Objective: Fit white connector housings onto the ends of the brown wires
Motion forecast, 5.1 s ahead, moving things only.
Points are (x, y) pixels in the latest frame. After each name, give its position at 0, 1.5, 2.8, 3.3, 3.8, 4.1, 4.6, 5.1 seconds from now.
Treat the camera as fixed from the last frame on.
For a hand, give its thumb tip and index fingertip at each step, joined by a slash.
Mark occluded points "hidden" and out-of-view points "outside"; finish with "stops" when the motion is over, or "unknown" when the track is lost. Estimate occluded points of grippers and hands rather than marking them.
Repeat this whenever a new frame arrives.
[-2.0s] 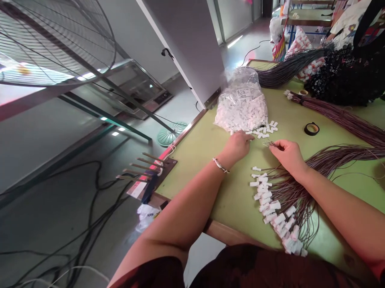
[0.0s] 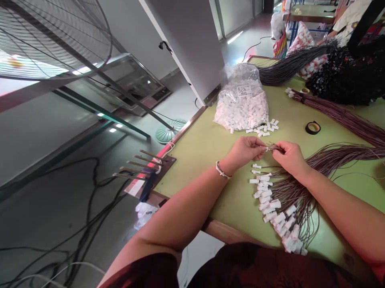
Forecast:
brown wire lead: (275, 147) (275, 146) (276, 145) (288, 138) (282, 144) (274, 143) stops
right hand: (274, 152)/(276, 155) (270, 152)/(276, 156) (273, 147)/(274, 153) (280, 141)/(278, 141) (281, 147)/(279, 148) (277, 145)/(277, 147) (278, 144)/(278, 146) (273, 146)/(274, 149)

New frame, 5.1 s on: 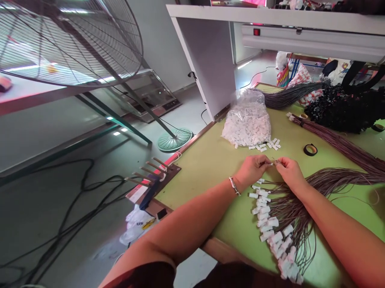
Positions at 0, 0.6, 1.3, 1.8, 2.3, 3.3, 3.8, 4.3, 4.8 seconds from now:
left hand: (269, 166)/(270, 168) (274, 165)/(270, 167) (271, 165)/(267, 164) (271, 167)/(271, 169) (259, 165)/(258, 168) (267, 161)/(269, 161) (268, 164)/(268, 165) (272, 164)/(268, 164) (272, 167)/(270, 167)

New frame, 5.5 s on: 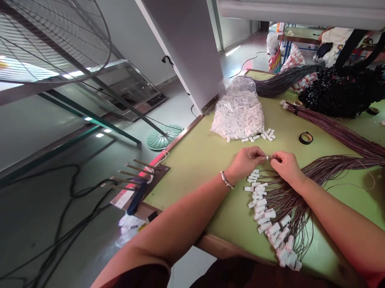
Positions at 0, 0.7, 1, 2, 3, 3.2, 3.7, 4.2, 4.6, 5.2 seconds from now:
white connector housing: (266, 157) (266, 155) (268, 157) (268, 155) (268, 158) (269, 158) (269, 157) (261, 171) (255, 168) (255, 168)
brown wire lead: (272, 157) (272, 156) (273, 157) (273, 156) (274, 157) (274, 157) (274, 157) (268, 173) (265, 170) (265, 170)
brown wire lead: hidden hidden hidden hidden hidden hidden hidden (278, 146) (270, 149) (271, 152)
left hand: (267, 159)/(264, 159) (267, 157)/(264, 156) (268, 160)/(267, 160) (267, 158)/(266, 159) (267, 159)/(267, 160) (265, 158)/(267, 159) (264, 158)/(267, 159) (260, 171)/(260, 172) (247, 142)/(249, 141) (248, 146)/(250, 149)
right hand: (272, 161)/(272, 165) (273, 159)/(272, 163) (273, 160)/(273, 165) (272, 159)/(274, 164) (273, 161)/(273, 165) (273, 160)/(274, 165) (273, 159)/(274, 164) (275, 150)/(273, 153) (271, 151)/(266, 152) (270, 154)/(268, 157)

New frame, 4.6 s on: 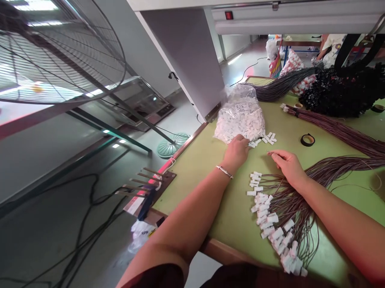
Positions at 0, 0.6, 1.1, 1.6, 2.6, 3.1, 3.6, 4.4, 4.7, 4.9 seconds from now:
white connector housing: hidden (250, 144) (248, 150) (260, 158) (261, 158) (261, 158) (264, 161) (261, 160) (264, 163) (264, 163)
brown wire lead: (271, 153) (272, 155) (269, 158) (269, 158) (270, 158) (271, 158) (272, 160) (271, 161) stops
left hand: (248, 146)/(250, 145) (249, 151)/(252, 153) (250, 154)/(252, 152) (260, 154)/(261, 155) (267, 161)/(264, 158) (264, 159)/(262, 159) (271, 162)/(266, 160) (268, 162)/(264, 161) (269, 165)/(267, 164) (267, 165)/(267, 165)
right hand: (271, 155)/(267, 155) (270, 157)/(270, 161) (269, 159)/(269, 164) (271, 159)/(271, 164) (273, 160)/(270, 163) (273, 160)/(271, 162) (273, 161)/(272, 164) (273, 164)/(269, 166) stops

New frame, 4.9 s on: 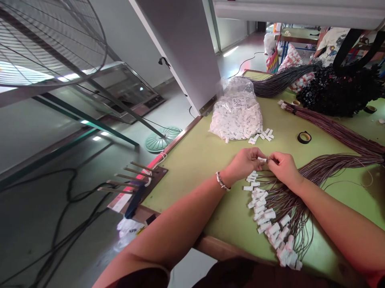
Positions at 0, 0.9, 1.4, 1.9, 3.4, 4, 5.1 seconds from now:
white connector housing: (262, 159) (263, 159) (257, 153) (262, 157) (265, 158) (266, 157) (256, 159)
left hand: (265, 162)/(264, 161) (267, 162)/(265, 160) (263, 154)/(259, 152) (265, 160)/(263, 159) (268, 157)/(266, 157) (267, 158)/(267, 159) (258, 161)/(258, 160)
right hand: (269, 162)/(268, 165) (269, 161)/(271, 165) (274, 159)/(273, 162) (272, 161)/(272, 165) (269, 161)/(268, 164) (270, 159)/(271, 163) (278, 146)/(275, 149)

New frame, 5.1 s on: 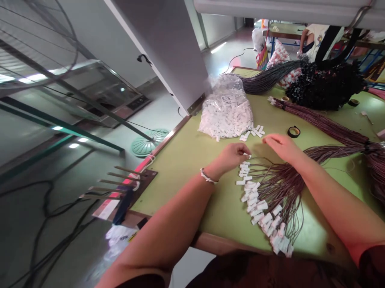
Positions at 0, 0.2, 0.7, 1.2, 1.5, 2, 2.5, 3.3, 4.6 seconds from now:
bundle of brown wires with white connectors: (284, 178) (284, 178) (297, 183) (287, 172) (286, 169) (285, 165) stops
white connector housing: (247, 155) (247, 163) hidden hidden hidden hidden hidden hidden hidden
white connector housing: hidden hidden hidden hidden hidden hidden (260, 134) (264, 127) (304, 177)
brown wire lead: hidden hidden (312, 192) (332, 187) (318, 193) (299, 178) (311, 170) (309, 171) (313, 178)
left hand: (250, 157)/(250, 156) (253, 157)/(251, 160) (294, 194)/(276, 171) (269, 187)/(277, 179) (281, 202)/(279, 185) (276, 207)/(277, 198) (259, 135)/(262, 134) (266, 134)/(269, 133) (312, 181)/(305, 176)
right hand: (267, 141)/(265, 144) (298, 122)/(292, 127) (316, 197)/(309, 197) (340, 190)/(336, 189) (329, 200)/(324, 193) (304, 179)/(304, 183) (315, 172)/(313, 173) (312, 174)/(304, 171) (316, 182)/(312, 184)

